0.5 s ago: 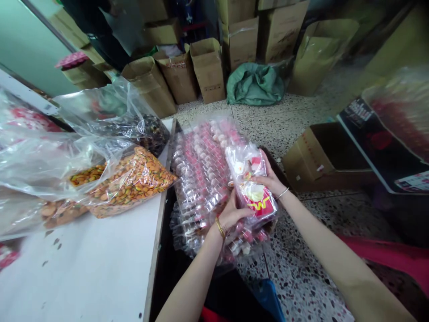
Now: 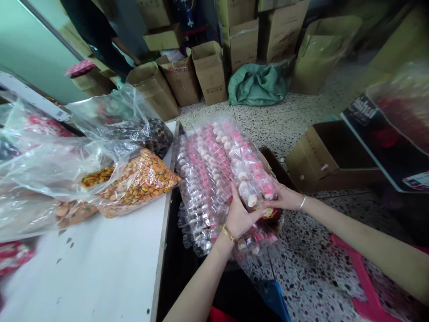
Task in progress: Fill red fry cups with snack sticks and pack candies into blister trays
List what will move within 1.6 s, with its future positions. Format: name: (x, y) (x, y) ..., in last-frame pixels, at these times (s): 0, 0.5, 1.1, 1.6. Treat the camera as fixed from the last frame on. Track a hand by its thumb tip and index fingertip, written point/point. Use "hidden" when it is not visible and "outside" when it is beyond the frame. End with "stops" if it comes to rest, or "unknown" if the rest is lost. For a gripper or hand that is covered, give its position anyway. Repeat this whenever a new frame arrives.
stack of candy blister packs with red fry cups: (257, 191) (272, 197) (274, 213) (281, 229)
left hand: (266, 211)/(243, 183) (267, 205)/(265, 174) (273, 217)/(274, 192) (268, 258)/(263, 221)
right hand: (264, 206)/(257, 178) (292, 205)/(280, 193) (286, 208)/(268, 204) (292, 219)/(271, 214)

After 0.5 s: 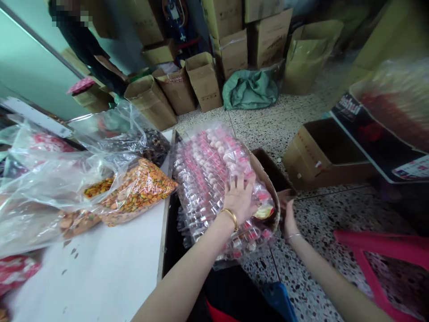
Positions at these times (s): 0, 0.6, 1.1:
stack of candy blister packs with red fry cups: (257, 197) (264, 212) (268, 226)
left hand: (259, 206)/(255, 176) (266, 217)/(266, 192) (259, 254)/(252, 220)
right hand: (284, 204)/(273, 193) (281, 208)/(264, 205) (287, 218)/(268, 215)

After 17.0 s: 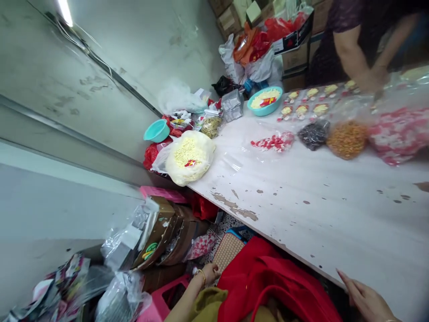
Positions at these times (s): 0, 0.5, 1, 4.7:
left hand: (218, 276)/(217, 274) (221, 210)/(221, 206) (213, 184)/(213, 178) (144, 217)/(142, 217)
right hand: (340, 276)/(347, 295) (279, 220)/(281, 216) (230, 176)/(230, 170) unknown

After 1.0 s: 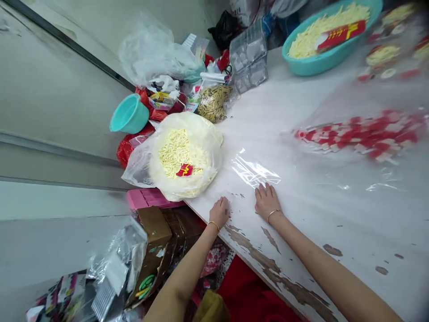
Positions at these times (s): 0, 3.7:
left hand: (226, 211)/(226, 199) (126, 251)/(124, 249)

